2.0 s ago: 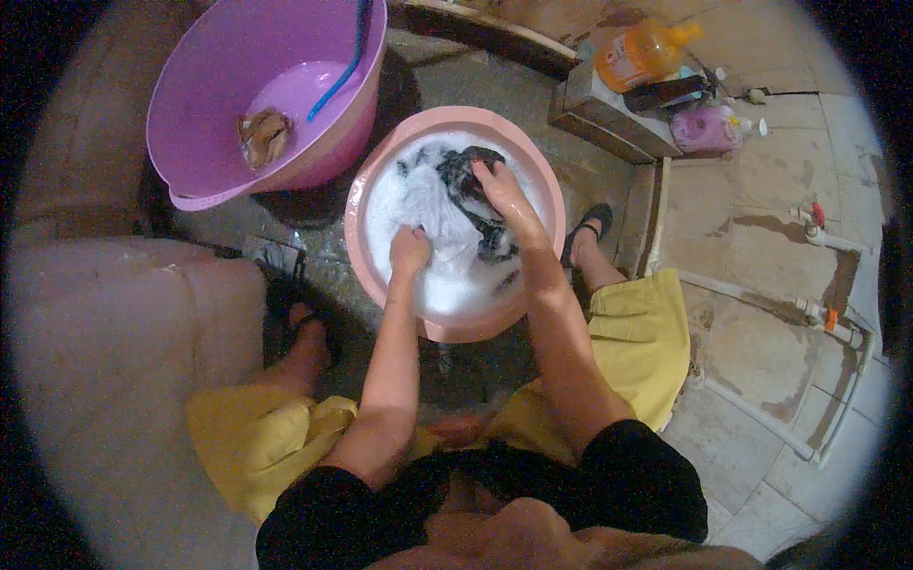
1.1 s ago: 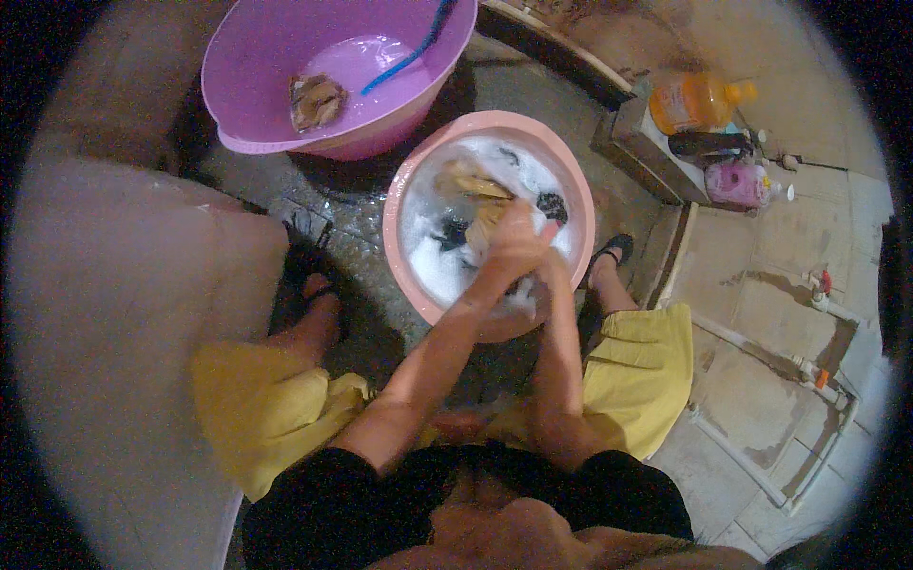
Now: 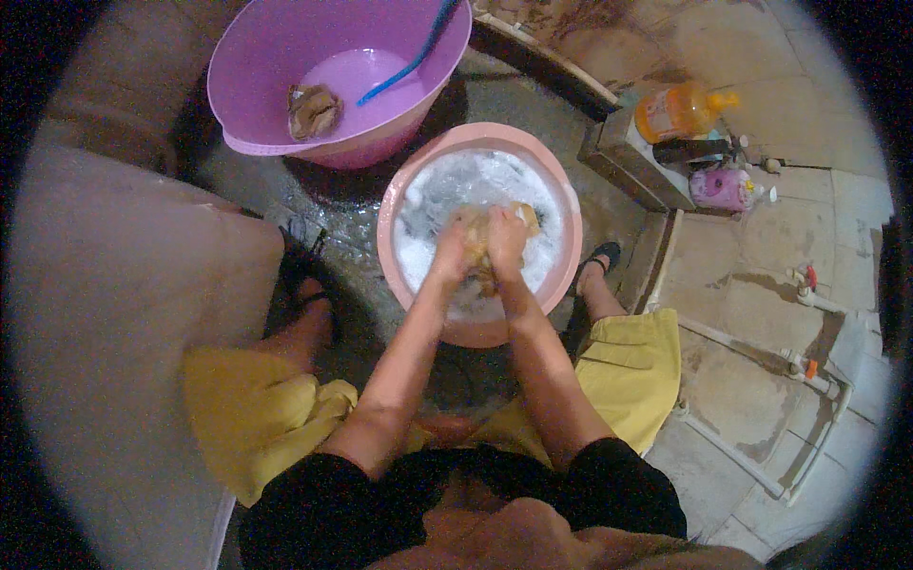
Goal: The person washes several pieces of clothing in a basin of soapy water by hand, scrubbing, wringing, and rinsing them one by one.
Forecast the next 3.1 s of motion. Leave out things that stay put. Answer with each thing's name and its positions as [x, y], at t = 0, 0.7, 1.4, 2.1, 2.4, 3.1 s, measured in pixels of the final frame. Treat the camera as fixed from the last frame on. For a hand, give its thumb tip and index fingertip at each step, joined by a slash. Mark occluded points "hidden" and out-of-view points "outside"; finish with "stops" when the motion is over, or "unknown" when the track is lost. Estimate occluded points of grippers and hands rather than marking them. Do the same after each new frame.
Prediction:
beige padded bra: [485, 239] [491, 223] [503, 218] [468, 238] [478, 241] [498, 244]
left hand: [464, 220]/[475, 219] [477, 200]/[481, 183] [472, 160]/[467, 139] [454, 226]/[453, 227] [459, 214]/[471, 225] [483, 210]/[496, 221]
right hand: [490, 208]/[489, 215] [499, 247]/[496, 236] [509, 223]/[520, 202] [479, 214]/[482, 211] [489, 211]/[481, 221] [499, 216]/[496, 219]

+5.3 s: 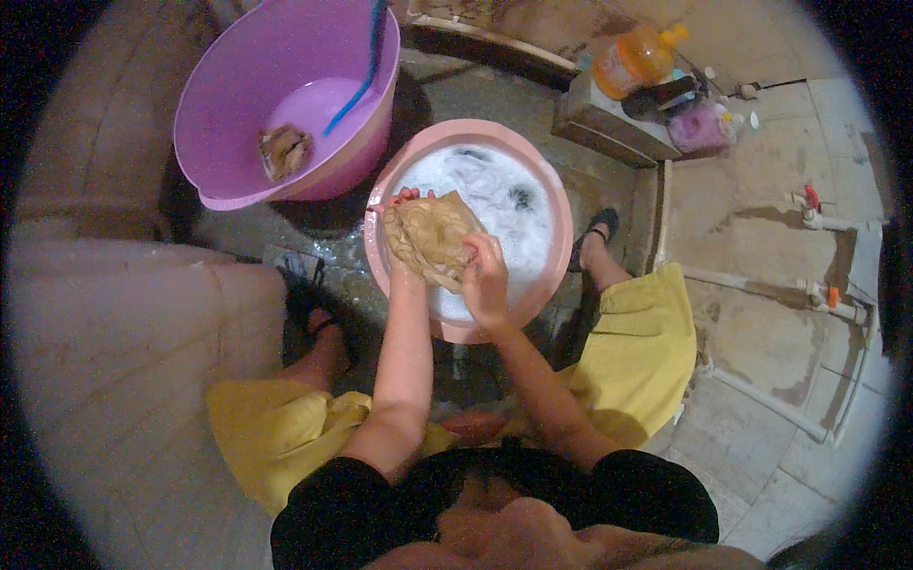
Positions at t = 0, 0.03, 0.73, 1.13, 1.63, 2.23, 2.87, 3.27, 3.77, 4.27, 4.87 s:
beige padded bra: [432, 237] [427, 236] [446, 227] [438, 225] [472, 250] [451, 252] [463, 249] [482, 217] [475, 257] [473, 257] [490, 241]
left hand: [371, 207]/[397, 204] [370, 208]/[395, 204] [379, 204]/[405, 201] [381, 196]/[395, 198] [453, 230]/[438, 235] [449, 211]/[469, 218] [436, 223]/[468, 225] [453, 189]/[449, 194] [442, 212]/[452, 226] [462, 222]/[466, 231] [461, 201]/[477, 212]
right hand: [461, 271]/[462, 244] [465, 265]/[464, 238] [485, 228]/[469, 217] [436, 239]/[456, 212] [474, 231]/[482, 230] [466, 218]/[475, 221] [459, 226]/[464, 234] [495, 180]/[494, 186] [464, 223]/[465, 207] [462, 238]/[467, 230] [493, 197]/[497, 201]

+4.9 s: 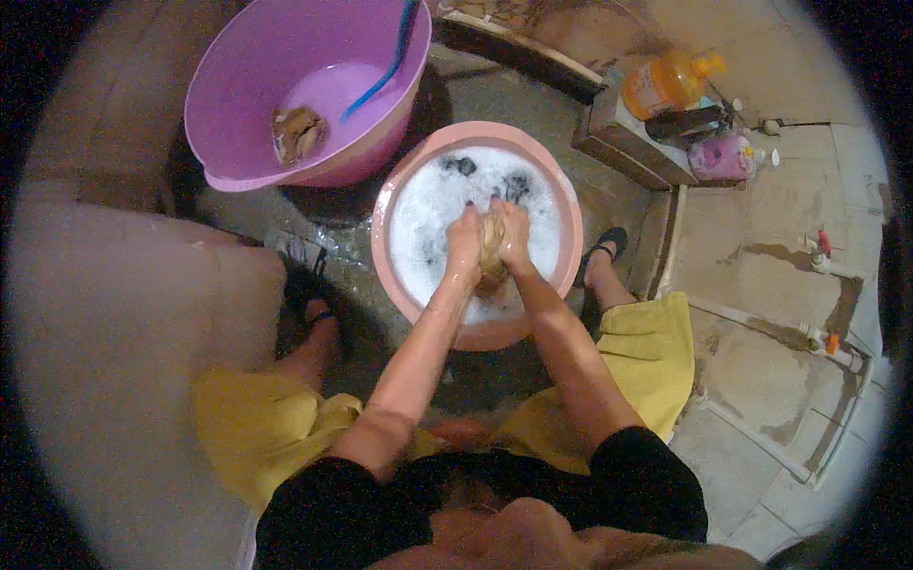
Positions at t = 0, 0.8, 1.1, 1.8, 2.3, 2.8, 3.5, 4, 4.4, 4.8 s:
beige padded bra: [491, 248] [464, 257] [479, 248] [494, 249] [524, 227] [514, 237] [467, 244] [470, 239] [444, 242] [444, 238]
left hand: [466, 206]/[480, 218] [434, 229]/[436, 241] [464, 221]/[476, 219] [459, 209]/[474, 213] [498, 247]/[487, 243] [498, 230]/[496, 236] [463, 207]/[466, 196] [434, 201]/[431, 193] [457, 248]/[442, 225] [443, 220]/[457, 227]
right hand: [498, 204]/[501, 208] [449, 235]/[455, 228] [475, 225]/[480, 227] [490, 215]/[500, 217] [569, 225]/[557, 216] [542, 230]/[524, 214] [467, 247]/[490, 206] [495, 207]/[490, 197] [470, 243]/[478, 241] [443, 244]/[448, 234]

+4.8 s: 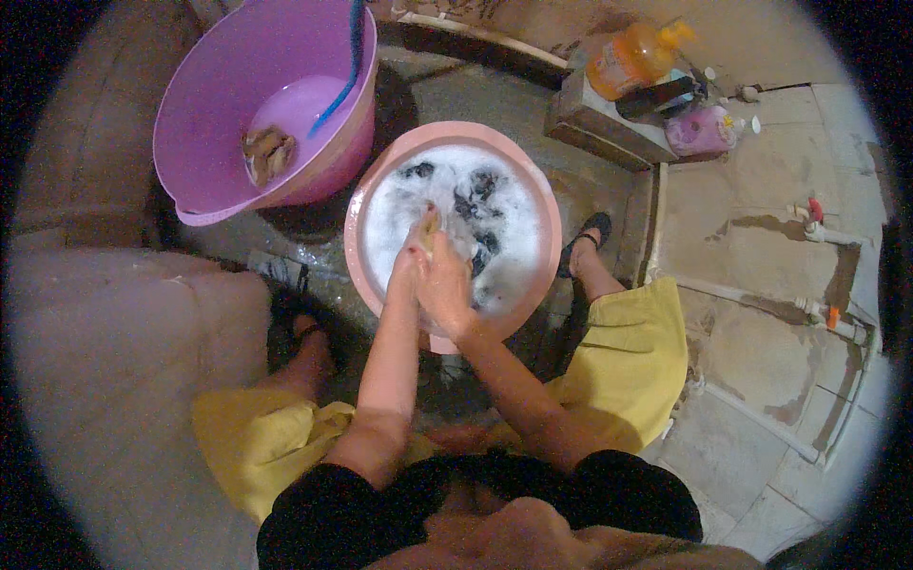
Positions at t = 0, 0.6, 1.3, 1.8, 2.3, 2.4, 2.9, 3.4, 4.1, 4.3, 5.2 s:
beige padded bra: [431, 239] [436, 254] [467, 240] [444, 267] [457, 253] [442, 249] [437, 256] [475, 221] [469, 256] [450, 251] [437, 216]
left hand: [429, 221]/[445, 226] [437, 217]/[455, 221] [467, 212]/[457, 201] [418, 246]/[415, 258] [432, 224]/[449, 235] [424, 220]/[442, 229] [419, 214]/[440, 219] [470, 241]/[463, 230] [464, 227]/[480, 226] [436, 233]/[447, 232] [444, 234]/[430, 219]
right hand: [427, 246]/[432, 236] [453, 231]/[460, 228] [472, 225]/[465, 205] [442, 239]/[452, 232] [448, 235]/[453, 231] [442, 235]/[444, 231] [442, 222]/[448, 220] [484, 216]/[489, 208] [453, 250]/[466, 238] [448, 225]/[457, 226] [464, 224]/[483, 217]

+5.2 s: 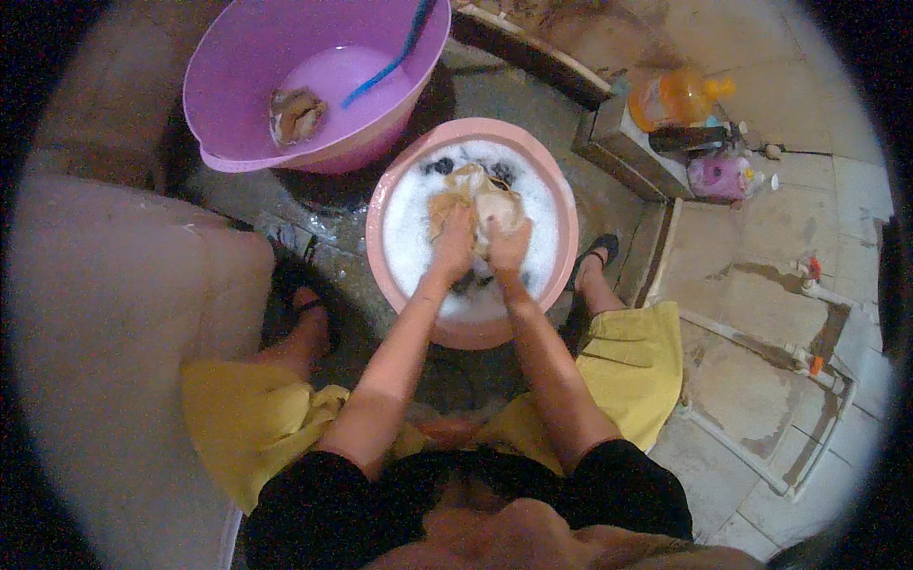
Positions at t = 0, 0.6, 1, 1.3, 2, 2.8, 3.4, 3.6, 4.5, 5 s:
beige padded bra: [476, 208] [483, 248] [470, 234] [511, 201] [465, 233] [535, 213] [503, 198] [499, 191] [461, 220] [430, 198]
left hand: [481, 227]/[470, 210] [488, 211]/[504, 222] [474, 220]/[486, 225] [461, 179]/[472, 188] [486, 208]/[504, 214] [517, 247]/[497, 200] [484, 185]/[514, 181] [483, 185]/[512, 179] [474, 217]/[479, 209] [437, 220]/[432, 217]
right hand: [500, 222]/[518, 219] [470, 255]/[483, 238] [472, 235]/[477, 222] [554, 203]/[540, 204] [481, 243]/[495, 235] [562, 183]/[562, 170] [549, 214]/[523, 195] [547, 213]/[514, 194] [462, 226]/[475, 225] [475, 207]/[483, 200]

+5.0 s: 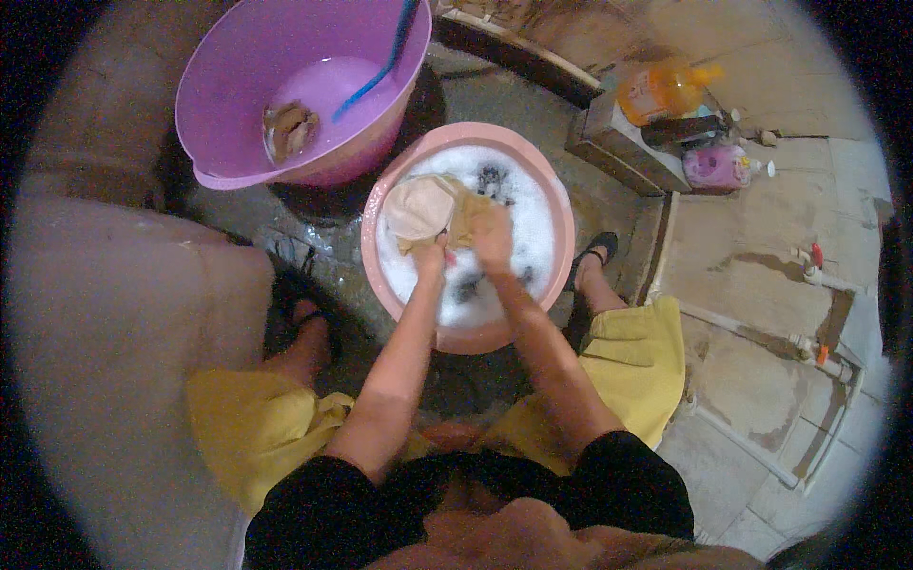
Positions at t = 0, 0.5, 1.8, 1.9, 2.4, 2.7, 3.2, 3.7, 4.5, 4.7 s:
beige padded bra: [435, 212] [467, 222] [496, 224] [451, 227] [467, 244] [532, 235] [502, 226] [443, 114] [375, 122] [375, 122]
black garment: hidden hidden hidden hidden hidden hidden hidden hidden [478, 261] [506, 249]
left hand: [442, 233]/[439, 230] [490, 227]/[496, 218] [507, 224]/[525, 240] [464, 220]/[485, 225] [520, 242]/[522, 241] [525, 234]/[545, 236] [502, 217]/[508, 210] [417, 130]/[436, 106] [462, 241]/[477, 246] [482, 236]/[489, 236]
right hand: [478, 219]/[486, 212] [469, 267]/[478, 262] [537, 230]/[539, 231] [464, 251]/[471, 250] [515, 227]/[512, 235] [552, 210]/[540, 202] [510, 212]/[515, 203] [528, 68]/[507, 62] [447, 276]/[459, 275] [503, 237]/[512, 238]

